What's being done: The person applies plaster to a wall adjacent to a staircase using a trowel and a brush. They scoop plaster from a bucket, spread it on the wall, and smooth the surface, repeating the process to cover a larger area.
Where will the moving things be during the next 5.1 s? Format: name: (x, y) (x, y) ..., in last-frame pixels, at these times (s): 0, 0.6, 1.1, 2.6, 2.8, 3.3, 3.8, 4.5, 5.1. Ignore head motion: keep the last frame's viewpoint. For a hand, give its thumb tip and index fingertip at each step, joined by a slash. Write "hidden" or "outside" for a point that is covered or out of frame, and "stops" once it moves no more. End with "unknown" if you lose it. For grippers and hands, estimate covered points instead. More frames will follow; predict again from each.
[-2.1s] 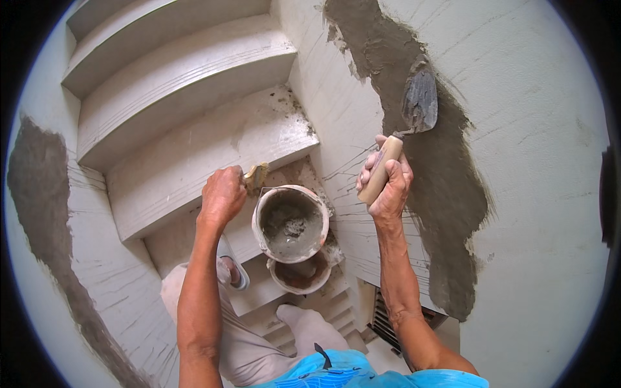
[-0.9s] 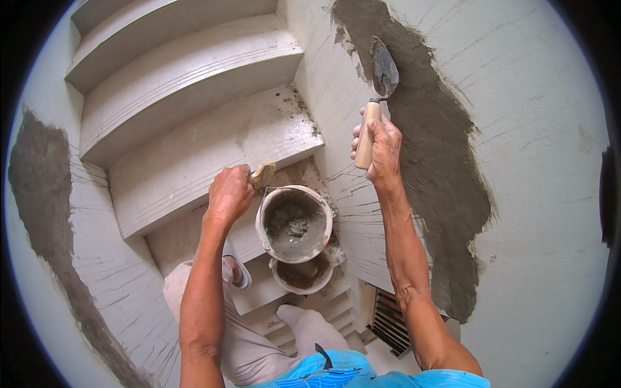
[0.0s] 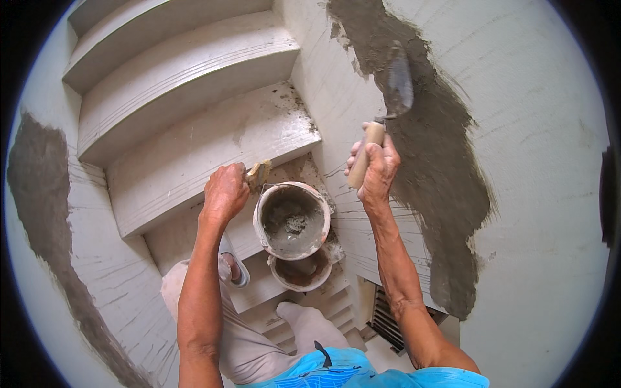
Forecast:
trowel with wooden handle: (383, 118) (381, 121) (394, 132) (377, 110) (390, 123) (387, 113) (366, 111) (379, 107) (397, 124)
right hand: (370, 144)/(364, 128) (369, 143)/(362, 131) (378, 153)/(375, 138) (370, 134)/(363, 126) (380, 146)/(372, 132) (379, 137)/(371, 123) (357, 136)/(349, 123) (365, 127)/(360, 116) (389, 147)/(377, 134)

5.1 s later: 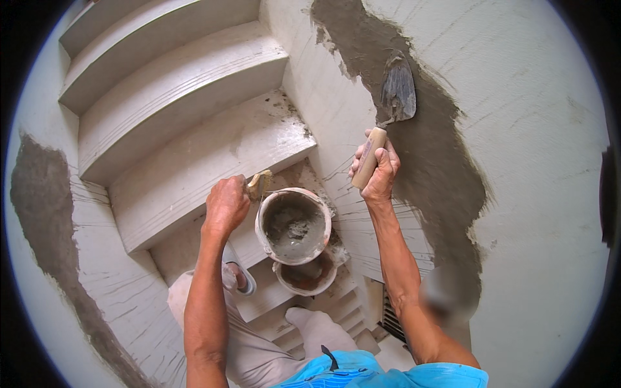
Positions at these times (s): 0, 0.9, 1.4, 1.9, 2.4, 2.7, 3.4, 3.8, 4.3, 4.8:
trowel with wooden handle: (386, 122) (391, 135) (379, 140) (354, 113) (363, 134) (380, 147) (378, 138) (386, 137) (382, 124) (377, 116)
right hand: (380, 145)/(368, 133) (379, 160)/(370, 144) (368, 166)/(359, 151) (348, 132)/(341, 128) (358, 156)/(350, 147) (372, 166)/(365, 155) (372, 162)/(362, 149) (378, 159)/(369, 146) (376, 146)/(368, 136) (374, 137)/(365, 129)

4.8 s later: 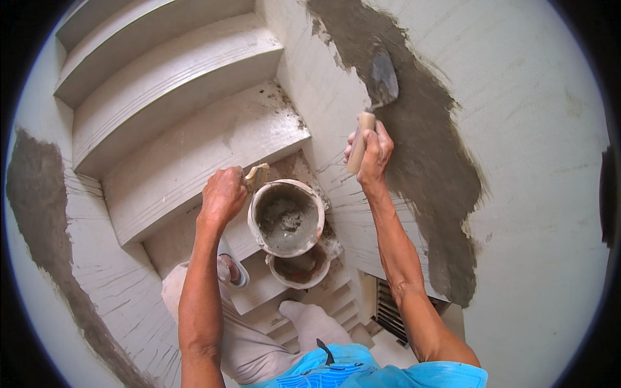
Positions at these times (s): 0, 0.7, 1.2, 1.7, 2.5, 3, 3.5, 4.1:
trowel with wooden handle: (372, 108) (362, 103) (357, 88) (351, 108) (371, 119) (373, 103) (373, 93) (360, 88)
right hand: (369, 128)/(359, 120) (358, 123)/(349, 117) (354, 108)/(345, 107) (348, 130)/(338, 122) (364, 140)/(355, 129) (367, 124)/(358, 117) (370, 111)/(356, 103) (358, 109)/(347, 104)

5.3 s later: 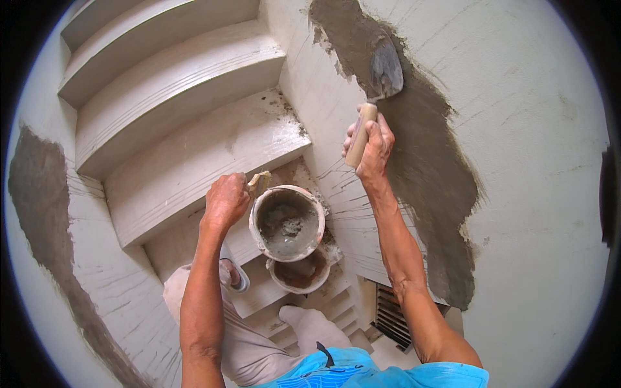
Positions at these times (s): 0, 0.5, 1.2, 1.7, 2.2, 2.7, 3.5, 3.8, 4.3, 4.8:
trowel with wooden handle: (374, 100) (373, 98) (378, 113) (385, 126) (364, 121) (381, 125) (364, 116) (376, 124) (379, 125) (353, 115)
right hand: (372, 118)/(360, 110) (370, 118)/(359, 111) (373, 133)/(363, 125) (379, 150)/(369, 138) (362, 143)/(352, 138) (371, 145)/(361, 136) (357, 136)/(350, 126) (368, 143)/(358, 132) (373, 146)/(362, 133) (350, 135)/(340, 127)

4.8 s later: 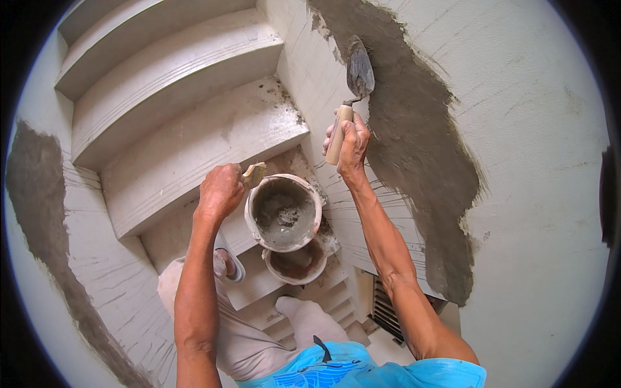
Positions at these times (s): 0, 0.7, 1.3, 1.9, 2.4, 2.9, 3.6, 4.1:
trowel with wooden handle: (350, 102) (371, 115) (377, 128) (382, 129) (385, 136) (386, 142) (388, 147) (390, 148)
right hand: (347, 122)/(337, 114) (367, 136)/(357, 130) (371, 148)/(362, 141) (373, 148)/(363, 136) (378, 156)/(368, 145) (380, 160)/(369, 151) (387, 166)/(372, 158) (384, 167)/(373, 157)

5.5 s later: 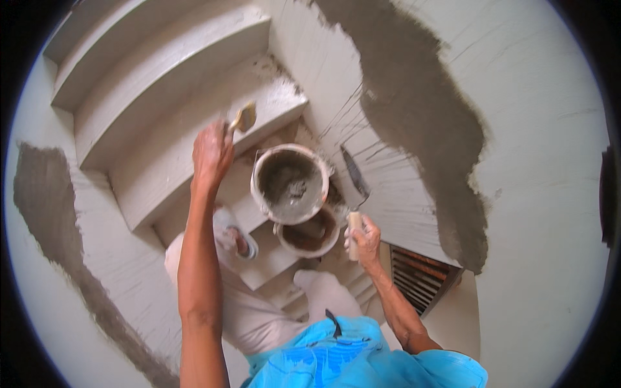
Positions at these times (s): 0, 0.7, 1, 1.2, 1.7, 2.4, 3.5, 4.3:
trowel with wooden handle: (356, 204) (321, 205) (312, 195) (306, 191) (306, 191) (302, 192) (303, 198) (301, 201)
paintbrush with wooden handle: (240, 120) (278, 91) (269, 85) (274, 81) (277, 92) (289, 92) (286, 72) (301, 51)
left hand: (229, 128)/(227, 130) (268, 100)/(264, 100) (261, 95)/(260, 95) (263, 91)/(261, 92) (267, 94)/(265, 95) (288, 84)/(283, 86) (276, 50)/(274, 55) (275, 57)/(281, 61)
right hand: (354, 228)/(348, 219) (340, 222)/(341, 211) (329, 199)/(329, 193) (319, 197)/(319, 192) (312, 198)/(314, 195) (311, 197)/(313, 200) (309, 205)/(310, 208) (307, 206)/(309, 210)

